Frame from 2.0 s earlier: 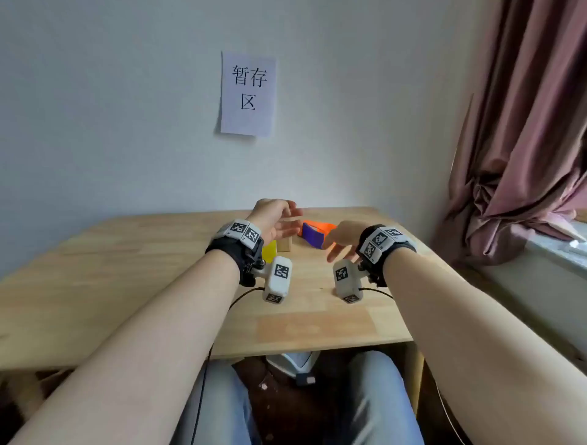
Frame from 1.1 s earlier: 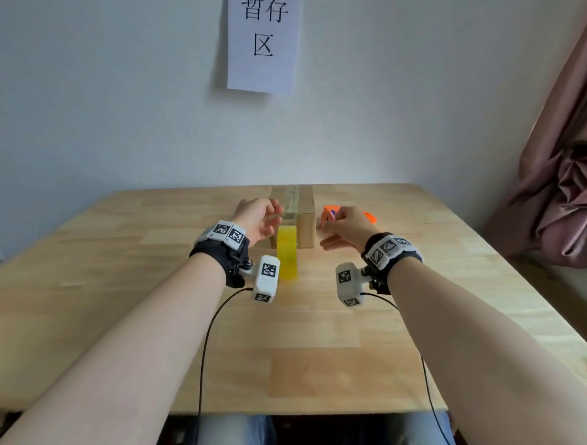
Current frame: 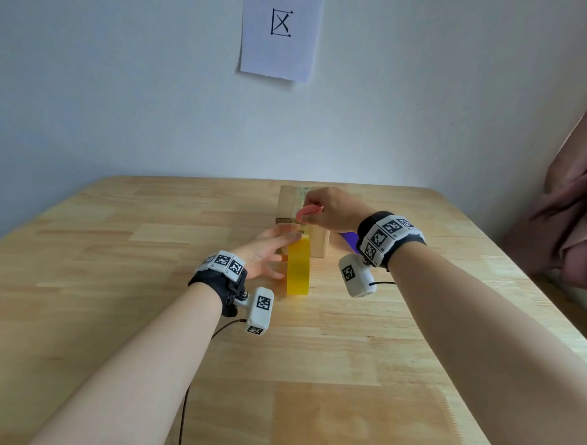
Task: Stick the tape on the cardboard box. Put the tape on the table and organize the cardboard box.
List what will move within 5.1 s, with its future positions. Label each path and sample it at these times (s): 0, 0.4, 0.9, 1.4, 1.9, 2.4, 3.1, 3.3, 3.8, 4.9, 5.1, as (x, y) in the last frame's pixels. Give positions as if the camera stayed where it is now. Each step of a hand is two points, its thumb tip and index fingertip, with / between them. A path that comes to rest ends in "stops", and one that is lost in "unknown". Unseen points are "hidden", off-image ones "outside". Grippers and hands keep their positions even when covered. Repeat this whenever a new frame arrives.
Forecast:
yellow tape roll: (298, 264) (299, 263) (298, 264) (299, 262) (298, 263) (299, 264) (299, 265) (298, 265) (363, 255) (374, 275) (393, 273)
small pink oval cutter: (308, 212) (302, 218) (301, 222) (294, 221) (299, 223) (319, 225) (338, 277) stops
left hand: (306, 235)/(298, 230) (308, 249)/(302, 230) (309, 247)/(303, 227) (310, 246)/(303, 222) (312, 249)/(305, 225) (311, 252)/(304, 226) (307, 251)/(300, 238) (308, 252)/(300, 237) (324, 231)/(327, 247) (329, 230)/(331, 234) (324, 230)/(326, 234)
right hand: (304, 215)/(311, 216) (297, 224)/(301, 224) (297, 228)/(302, 228) (293, 223)/(295, 225) (299, 224)/(301, 226) (324, 225)/(324, 230) (322, 239)/(333, 266) (302, 236)/(307, 261) (344, 238)/(358, 248) (360, 249)/(378, 258) (380, 251)/(392, 258)

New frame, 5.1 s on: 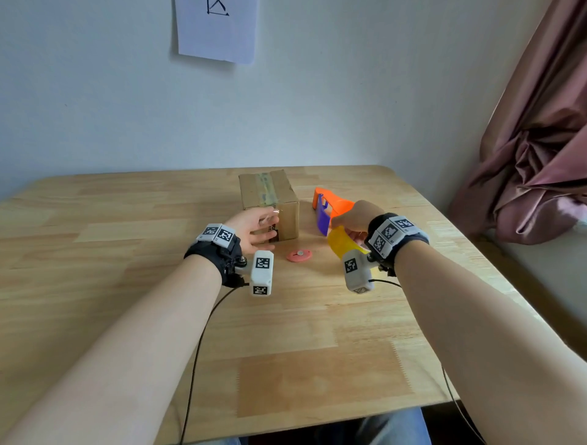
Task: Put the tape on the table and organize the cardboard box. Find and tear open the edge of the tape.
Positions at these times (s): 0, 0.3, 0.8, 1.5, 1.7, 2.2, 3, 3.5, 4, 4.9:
yellow tape roll: (343, 243) (346, 252) (364, 239) (364, 239) (364, 239) (364, 239) (364, 239) (364, 239) (364, 239) (328, 249)
brown cardboard box: (270, 205) (270, 205) (267, 204) (266, 205) (266, 206) (266, 208) (265, 207) (262, 207) (256, 202) (255, 191)
left hand: (278, 210)/(281, 215) (273, 215)/(275, 219) (274, 217)/(273, 223) (272, 226)/(273, 229) (271, 226)/(272, 230) (272, 238)/(271, 244) (270, 244)/(269, 245) (269, 243)/(270, 245) (266, 242)/(266, 243) (277, 238)/(279, 239)
right hand: (332, 225)/(344, 231) (331, 237)/(343, 238) (268, 200)/(266, 202) (256, 210)/(271, 209) (256, 209)/(273, 209) (260, 227)/(271, 209) (254, 223)/(271, 207) (266, 225)/(265, 199) (272, 202)/(276, 179) (315, 227)/(316, 220)

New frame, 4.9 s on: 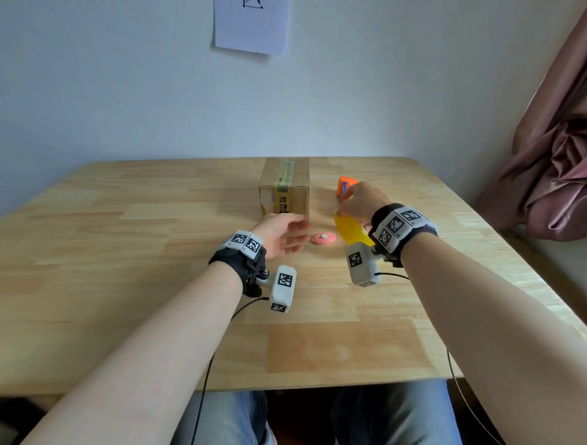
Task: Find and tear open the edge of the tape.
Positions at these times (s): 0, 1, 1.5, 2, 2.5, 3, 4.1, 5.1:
yellow tape roll: (353, 230) (284, 208) (286, 202) (288, 205) (290, 205) stops
left hand: (305, 219)/(306, 221) (296, 211)/(294, 213) (292, 209)/(294, 206) (299, 205)/(299, 207) (305, 207)/(302, 209) (309, 217)/(305, 213) (306, 217)/(302, 214) (307, 210)/(306, 211)
right hand: (341, 211)/(342, 205) (287, 201)/(284, 192) (292, 192)/(289, 184) (292, 189)/(290, 184) (291, 189)/(296, 187) (287, 193)/(300, 195) (293, 193)/(298, 192) (302, 188)/(301, 187)

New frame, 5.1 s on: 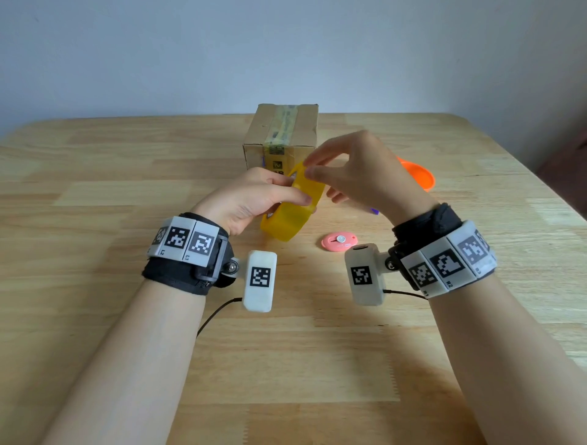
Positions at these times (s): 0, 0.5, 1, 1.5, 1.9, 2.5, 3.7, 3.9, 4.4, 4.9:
yellow tape roll: (293, 204) (293, 203) (289, 200) (295, 203) (296, 203) (304, 209) (303, 210) (304, 212) (313, 211) (315, 211)
left hand: (315, 205)/(313, 201) (314, 195)/(313, 196) (307, 183)/(305, 188) (316, 182)/(311, 190) (314, 185)/(313, 189) (317, 176)/(322, 162) (323, 169)/(323, 165) (326, 173)/(325, 166) (334, 184)/(325, 167) (313, 157)/(309, 148)
right hand: (307, 167)/(306, 165) (316, 160)/(314, 167) (316, 160)/(319, 151) (321, 158)/(317, 167) (322, 161)/(320, 171) (318, 160)/(318, 167) (319, 152)/(323, 157) (322, 162)/(327, 144) (323, 153)/(319, 158) (319, 154)/(317, 156)

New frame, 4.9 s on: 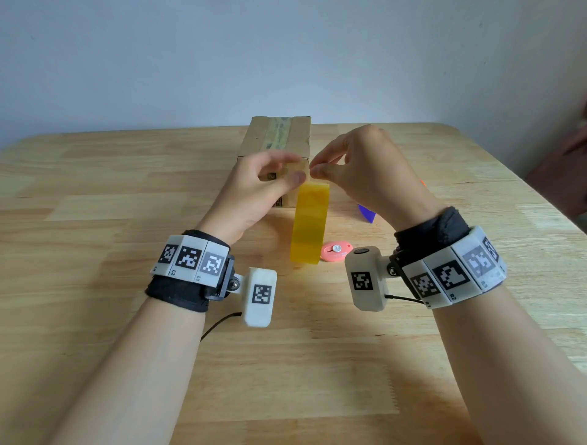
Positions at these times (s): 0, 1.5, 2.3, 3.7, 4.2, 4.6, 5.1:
left hand: (307, 169)/(303, 160) (308, 180)/(309, 170) (304, 172)/(306, 174) (306, 169)/(307, 168) (307, 171)/(308, 168) (306, 171)/(305, 164) (293, 182)/(300, 167)
right hand: (313, 166)/(311, 168) (315, 163)/(304, 142) (316, 174)/(319, 173) (317, 173)/(317, 168) (311, 173)/(306, 169) (312, 174)/(304, 170) (312, 175)/(313, 177)

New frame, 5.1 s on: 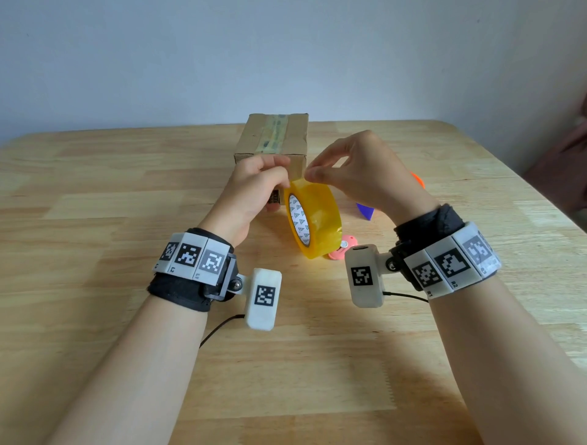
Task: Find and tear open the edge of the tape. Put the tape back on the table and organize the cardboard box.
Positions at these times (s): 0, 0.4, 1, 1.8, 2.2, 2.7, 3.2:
yellow tape roll: (313, 218) (315, 221) (313, 223) (398, 234) (391, 255) (452, 246) (452, 246)
brown cardboard box: (272, 149) (272, 149) (272, 149) (272, 149) (272, 149) (272, 149) (270, 200)
left hand: (290, 178)/(296, 164) (315, 202)/(313, 169) (316, 211)/(313, 176) (308, 209)/(317, 195) (285, 210)/(291, 199) (252, 183)/(226, 156) (251, 215)/(234, 188)
right hand: (309, 172)/(310, 173) (310, 175)/(310, 177) (299, 182)/(311, 167) (387, 231)/(398, 197) (371, 252)/(393, 226) (306, 190)/(310, 159) (328, 215)/(313, 194)

